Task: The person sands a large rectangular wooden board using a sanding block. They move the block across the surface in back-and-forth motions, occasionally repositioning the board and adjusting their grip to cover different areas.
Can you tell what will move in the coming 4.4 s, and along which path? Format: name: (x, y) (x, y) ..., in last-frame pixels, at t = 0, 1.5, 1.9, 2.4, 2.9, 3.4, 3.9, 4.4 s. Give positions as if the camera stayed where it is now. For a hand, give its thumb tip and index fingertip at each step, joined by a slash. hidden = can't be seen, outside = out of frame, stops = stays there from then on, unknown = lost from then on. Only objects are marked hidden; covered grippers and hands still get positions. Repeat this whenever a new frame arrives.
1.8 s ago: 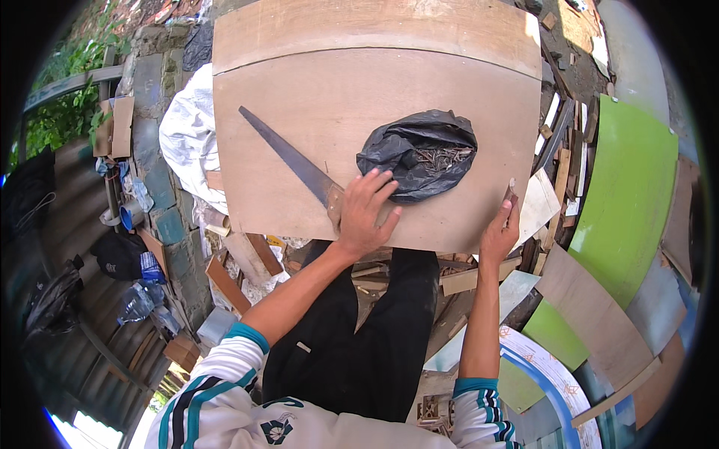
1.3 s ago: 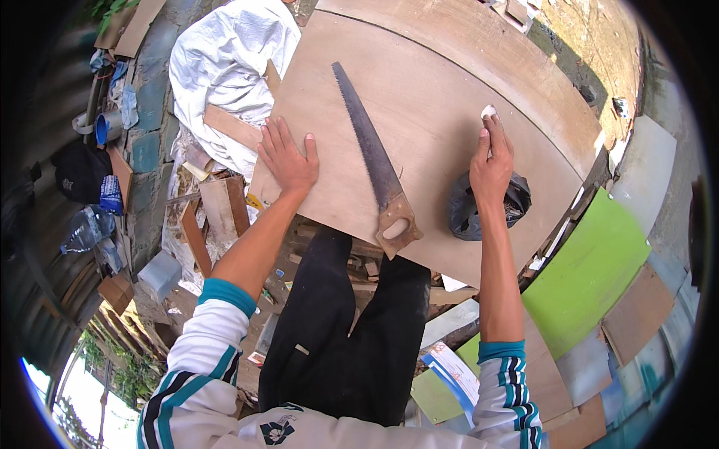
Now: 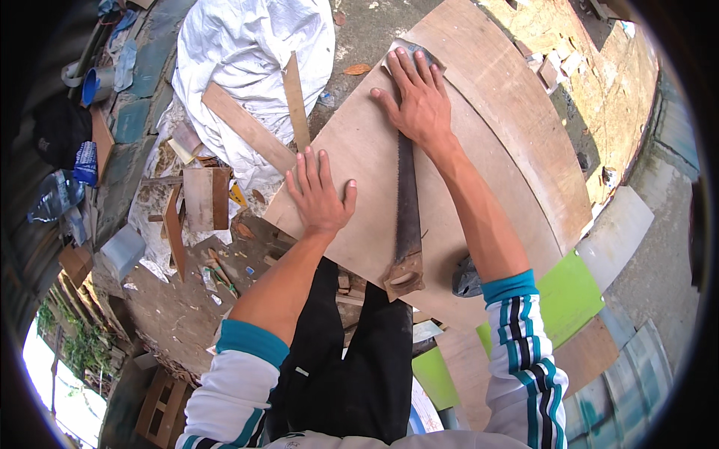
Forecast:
sanding block (folded sandpaper): (416, 56) (317, 139) (349, 117) (319, 157) (311, 171) (303, 185) (305, 190) (413, 73)
left hand: (352, 180)/(322, 152) (292, 242)/(266, 221) (281, 271)/(260, 260) (284, 279)/(266, 270) (283, 267)/(271, 258) (277, 246)/(265, 233) (268, 244)/(259, 231) (340, 246)/(321, 225)
right hand: (385, 86)/(405, 54) (302, 180)/(310, 138) (326, 159)/(342, 120) (308, 186)/(325, 141) (304, 205)/(317, 157) (301, 209)/(311, 160) (296, 223)/(300, 179) (418, 93)/(419, 69)

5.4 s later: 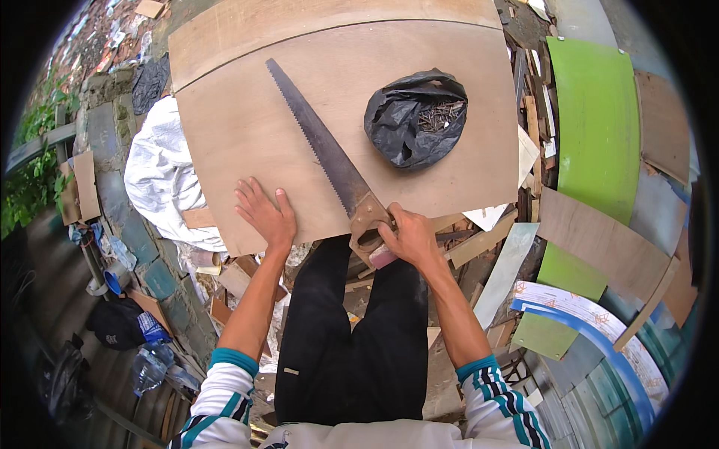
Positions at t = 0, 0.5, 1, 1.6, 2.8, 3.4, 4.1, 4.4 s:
sanding block (folded sandpaper): (383, 256) (436, 273) (422, 284) (425, 164) (408, 195) (517, 229) (471, 263) (482, 255)
hand saw with wooden handle: (335, 166) (470, 245) (442, 249) hidden hidden (446, 236) stops
black plastic bag of nails: (416, 119) (416, 119) (416, 119) (406, 113) (395, 122) (534, 200) (502, 180) (502, 180)
small metal nail: hidden hidden (345, 145) (339, 167) (352, 151) (327, 145) (482, 203) (499, 220)
left hand: (284, 190)/(252, 178) (358, 162)/(342, 136) (339, 160)/(348, 149) (340, 170)/(323, 160) (355, 154)/(348, 154) (337, 150)/(323, 144) (486, 208)/(482, 201) (501, 218)/(499, 216)
right hand: (382, 226)/(394, 218) (455, 263)/(454, 271) (438, 266)/(439, 273) (439, 114)/(471, 110) (420, 157)/(420, 136) (538, 215)/(544, 212) (484, 225)/(481, 213) (499, 226)/(496, 220)

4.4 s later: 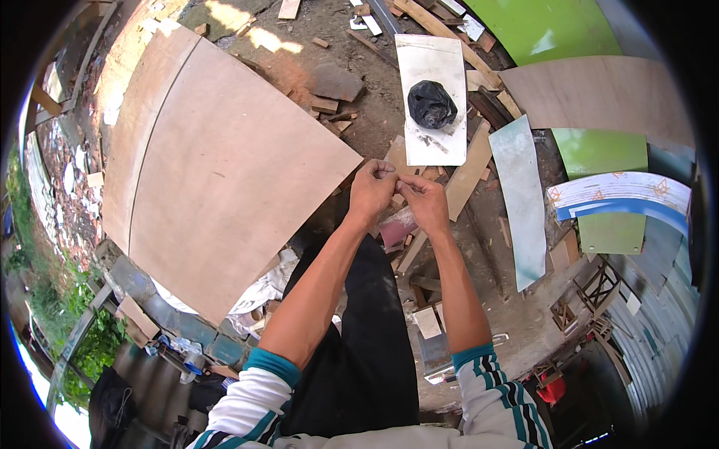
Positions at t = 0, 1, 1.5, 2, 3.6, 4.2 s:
sanding block (folded sandpaper): (397, 229) (288, 222) (262, 205) (435, 171) (432, 201) (469, 200)
left hand: (392, 174)/(392, 172) (220, 189)/(205, 181) (224, 192)/(205, 185) (223, 190)/(201, 185) (287, 189)/(251, 184) (233, 193)/(203, 189)
right hand: (398, 185)/(398, 176) (266, 175)/(272, 167) (243, 173)/(247, 169) (439, 137)/(445, 138) (448, 177)/(424, 180) (480, 184)/(460, 177)

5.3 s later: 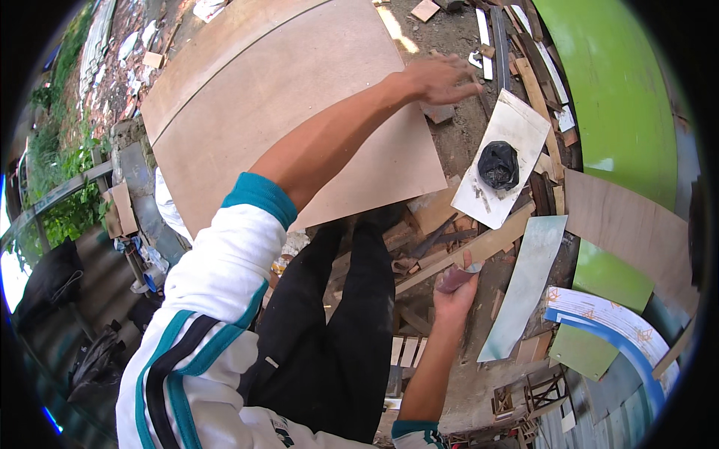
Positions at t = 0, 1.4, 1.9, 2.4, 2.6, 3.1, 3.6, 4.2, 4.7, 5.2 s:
sanding block (folded sandpaper): (457, 277) (374, 120) (393, 123) (368, 110) (312, 77) (310, 69) (311, 69) (319, 66) (321, 66) (322, 71)
left hand: (480, 93)/(470, 65) (229, 206)/(208, 195) (332, 200)/(312, 171) (197, 267)/(191, 277) (231, 195)/(207, 194) (192, 179)/(176, 181) (249, 116)/(232, 99) (175, 202)/(168, 212) (232, 102)/(218, 83) (178, 129)/(163, 127)
right hand: (483, 263)/(466, 249) (367, 135)/(372, 113) (381, 134)/(390, 110) (361, 124)/(364, 108) (317, 98)/(309, 83) (312, 94)/(307, 74) (314, 95)/(309, 73) (319, 91)/(319, 66) (323, 94)/(321, 68) (323, 99)/(318, 75)

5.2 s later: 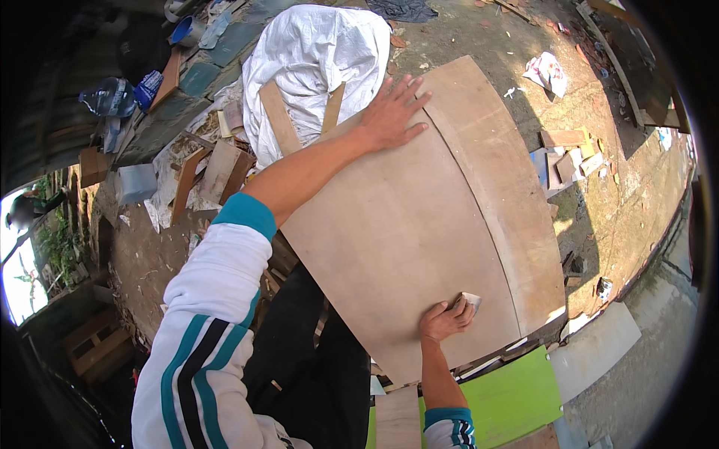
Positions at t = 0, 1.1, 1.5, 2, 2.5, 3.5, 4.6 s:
sanding block (folded sandpaper): (467, 303) (465, 302) (465, 302) (465, 302) (464, 302) (461, 297) (492, 281)
left hand: (427, 125)/(431, 92) (404, 124)/(404, 100) (415, 141)/(420, 114) (414, 101)/(396, 85) (417, 68)/(399, 74) (503, 251)/(483, 209) (472, 266)/(477, 235)

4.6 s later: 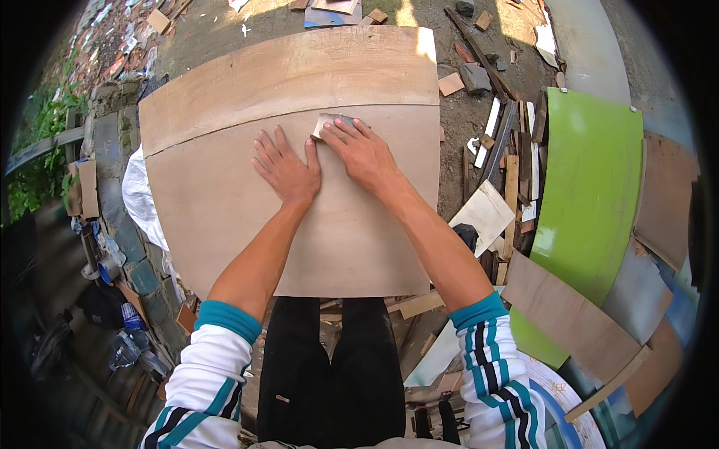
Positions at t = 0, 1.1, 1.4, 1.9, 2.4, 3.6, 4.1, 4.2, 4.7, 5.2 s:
sanding block (folded sandpaper): (331, 125) (416, 106) (400, 100) (400, 104) (387, 105) (441, 207) (461, 260) (444, 246) (430, 194) (427, 124)
right hand: (349, 142)/(331, 127) (401, 120)/(414, 103) (385, 114)/(397, 97) (383, 118)/(391, 101) (372, 116)/(383, 100) (435, 211)/(438, 203) (460, 260)/(463, 250) (442, 249)/(447, 233) (413, 214)/(422, 194) (417, 137)/(432, 116)

